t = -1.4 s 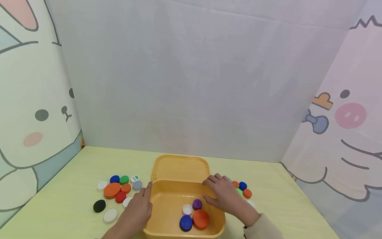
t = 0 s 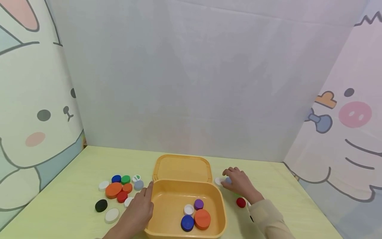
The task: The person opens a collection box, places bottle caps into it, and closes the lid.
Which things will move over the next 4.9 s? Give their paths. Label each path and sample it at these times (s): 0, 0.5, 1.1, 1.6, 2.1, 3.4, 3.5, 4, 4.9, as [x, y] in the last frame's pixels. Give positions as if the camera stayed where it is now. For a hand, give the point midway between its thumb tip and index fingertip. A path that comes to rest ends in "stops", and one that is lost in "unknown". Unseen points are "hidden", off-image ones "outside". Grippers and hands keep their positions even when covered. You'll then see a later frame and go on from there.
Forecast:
white bottle cap: [218, 181] [218, 181] [219, 181] [219, 180] [220, 176] [192, 198] [191, 199] stops
right hand: [224, 182] [222, 185] [220, 186] [221, 184] [222, 181] [192, 204] [191, 205] [190, 207] [194, 201]

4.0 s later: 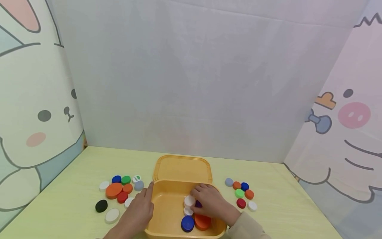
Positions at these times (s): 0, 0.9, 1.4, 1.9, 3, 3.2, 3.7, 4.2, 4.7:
gray-blue bottle cap: [229, 182] [229, 182] [229, 182] [229, 182] [229, 182] [229, 182] [229, 181] [225, 179] [214, 181]
right hand: [190, 207] [194, 201] [207, 189] [221, 183] [232, 184] [232, 185] [232, 186] [228, 183] [216, 186]

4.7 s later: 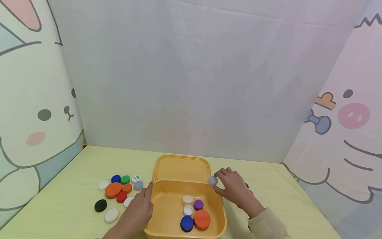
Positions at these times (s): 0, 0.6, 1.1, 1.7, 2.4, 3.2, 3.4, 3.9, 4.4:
gray-blue bottle cap: [213, 181] [192, 199] [186, 209] [184, 211] [162, 208] stops
right hand: [215, 186] [193, 204] [186, 215] [184, 217] [185, 214] [201, 198] [209, 196] [227, 197] [239, 203]

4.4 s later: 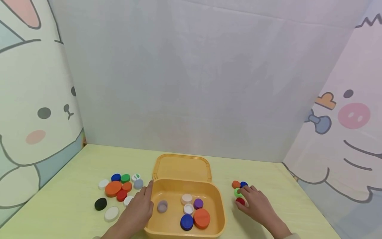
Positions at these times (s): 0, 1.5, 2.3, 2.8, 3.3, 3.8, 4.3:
dark red bottle cap: [240, 201] [239, 202] [234, 191] [215, 188] [196, 199] [188, 208] [184, 211]
right hand: [239, 203] [242, 210] [237, 198] [218, 194] [197, 205] [188, 215] [185, 217]

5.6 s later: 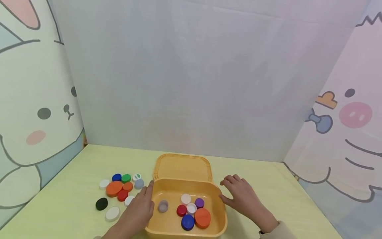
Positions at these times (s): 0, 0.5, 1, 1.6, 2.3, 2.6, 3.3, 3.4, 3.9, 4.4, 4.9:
white bottle cap: hidden hidden hidden [252, 204] [252, 204] [250, 201] [231, 189] [227, 189] [207, 191] [194, 200] [193, 201]
right hand: [221, 195] [242, 199] [253, 206] [256, 211] [255, 211] [253, 208] [234, 196] [230, 195] [209, 198] [195, 207] [194, 207]

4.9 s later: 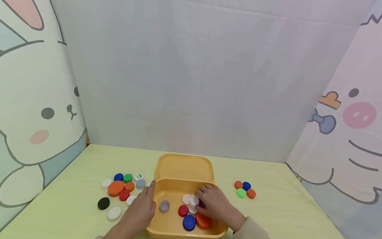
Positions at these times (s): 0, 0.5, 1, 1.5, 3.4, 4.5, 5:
light green bottle cap: [241, 193] [241, 193] [241, 193] [241, 193] [240, 192] [220, 185] [199, 199]
right hand: [195, 207] [202, 200] [222, 190] [239, 192] [245, 197] [223, 191] [201, 205]

